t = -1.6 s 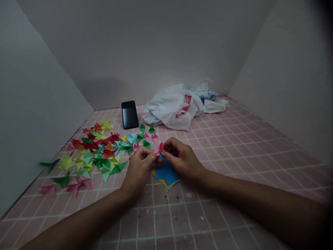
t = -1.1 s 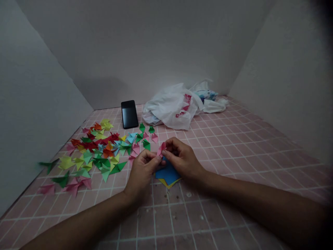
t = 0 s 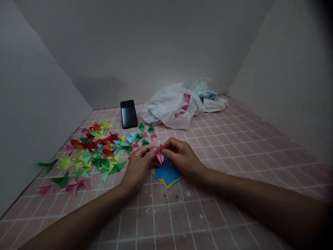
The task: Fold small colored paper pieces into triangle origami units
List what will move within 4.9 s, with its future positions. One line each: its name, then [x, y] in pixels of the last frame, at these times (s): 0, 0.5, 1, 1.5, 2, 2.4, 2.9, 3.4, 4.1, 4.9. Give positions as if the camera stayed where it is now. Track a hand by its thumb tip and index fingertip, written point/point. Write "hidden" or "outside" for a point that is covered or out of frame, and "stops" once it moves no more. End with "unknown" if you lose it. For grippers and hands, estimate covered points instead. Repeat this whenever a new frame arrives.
small pink folded paper: [160, 154] [159, 154] [159, 153] [159, 153] [160, 155] [160, 158] [160, 159] stops
left hand: [160, 147]/[159, 149] [160, 149]/[159, 152] [160, 149]/[157, 152] [160, 148]/[158, 152] [161, 151]/[159, 154] [161, 152]/[158, 154] [162, 152]/[160, 155] [162, 154]/[160, 158] [161, 151]/[161, 156] [163, 154]/[159, 158]

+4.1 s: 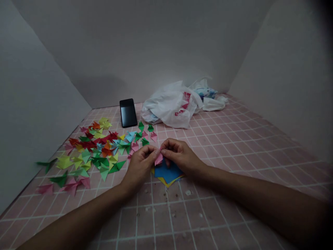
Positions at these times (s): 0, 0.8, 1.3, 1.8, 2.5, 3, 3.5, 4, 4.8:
left hand: [161, 150]/[160, 155] [163, 153]/[159, 157] [159, 156]/[158, 161] [158, 156]/[158, 162] [162, 152]/[158, 156] [162, 150]/[159, 154] [160, 149]/[158, 155] [161, 147]/[158, 155] [160, 150]/[157, 153]
right hand: [160, 152]/[162, 152] [161, 152]/[163, 152] [164, 154]/[164, 154] [166, 155]/[167, 156] [160, 151]/[162, 152] [165, 151]/[162, 150] [159, 152]/[162, 151] [160, 153]/[161, 153] [160, 155]/[161, 157]

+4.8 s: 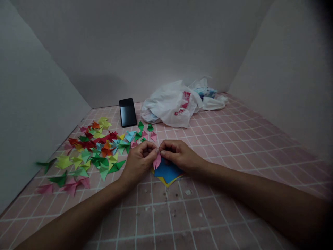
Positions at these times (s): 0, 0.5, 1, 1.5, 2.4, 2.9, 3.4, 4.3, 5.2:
small pink folded paper: [157, 160] [158, 160] [160, 159] [160, 158] [158, 153] [161, 146] [160, 150] [159, 147] [162, 153]
left hand: [159, 150]/[157, 152] [160, 150]/[158, 154] [162, 152]/[161, 155] [161, 151]/[159, 155] [160, 150]/[156, 146] [159, 148]/[155, 141] [160, 149]/[159, 147] stops
right hand: [160, 155]/[161, 156] [160, 153]/[163, 158] [162, 149]/[164, 152] [163, 143]/[165, 151] [160, 151]/[162, 153] [160, 146]/[163, 151] [162, 146]/[165, 151] [157, 151]/[162, 159] [161, 147]/[165, 152]

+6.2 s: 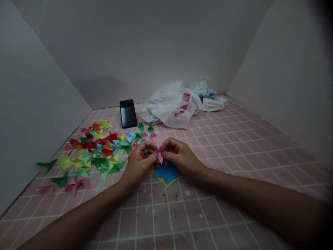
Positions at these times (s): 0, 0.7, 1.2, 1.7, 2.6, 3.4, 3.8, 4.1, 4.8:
small pink folded paper: [160, 153] [159, 153] [160, 152] [162, 154] [157, 144] [154, 149] [156, 152] [156, 150] [161, 144]
left hand: [160, 154]/[156, 149] [157, 147]/[153, 144] [160, 149]/[156, 147] [167, 156]/[162, 162] [152, 142]/[150, 149] [159, 147]/[160, 152] [156, 145]/[153, 158] [155, 144]/[151, 156] [162, 143]/[154, 151]
right hand: [160, 154]/[163, 151] [163, 155]/[162, 153] [160, 149]/[165, 153] [160, 147]/[166, 154] [162, 142]/[169, 149] [157, 154]/[163, 161] [157, 154]/[163, 162] [160, 149]/[166, 157] [165, 132]/[173, 140]

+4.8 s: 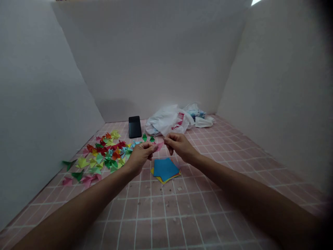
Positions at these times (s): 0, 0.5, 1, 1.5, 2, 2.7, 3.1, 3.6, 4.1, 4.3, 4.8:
small pink folded paper: [160, 146] [157, 154] [155, 159] [157, 160] [159, 162] [159, 164] stops
left hand: [160, 145]/[155, 152] [161, 156]/[156, 164] [158, 162]/[155, 169] [158, 163]/[157, 171] [160, 167]/[158, 164] [160, 168]/[159, 165] [157, 167]/[155, 166] [156, 165]/[153, 163] [156, 166]/[154, 164] [157, 167]/[154, 164] [161, 166]/[158, 170]
right hand: [163, 138]/[168, 144] [158, 156]/[163, 160] [157, 162]/[159, 164] [157, 165]/[160, 165] [158, 167]/[164, 170] [159, 168]/[161, 165] [163, 168]/[161, 170] [162, 163]/[161, 166] [160, 164]/[160, 171] [160, 166]/[160, 172] [161, 162]/[163, 170]

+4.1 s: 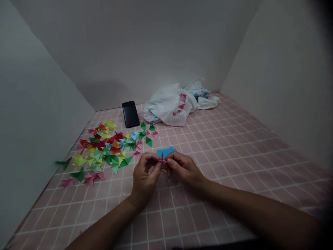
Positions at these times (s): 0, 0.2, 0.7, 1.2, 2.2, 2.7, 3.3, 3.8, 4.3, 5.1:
left hand: [161, 162]/[159, 160] [162, 163]/[158, 160] [166, 161]/[163, 165] [166, 161]/[162, 167] [164, 162]/[161, 164] [162, 163]/[162, 165] [162, 162]/[165, 164] [161, 160]/[161, 164] [164, 161]/[162, 167] [163, 164]/[162, 167]
right hand: [165, 161]/[166, 168] [165, 162]/[166, 168] [166, 158]/[168, 165] [165, 158]/[169, 164] [163, 164]/[166, 167] [166, 166]/[164, 169] [166, 163]/[165, 167] [162, 165]/[167, 167] stops

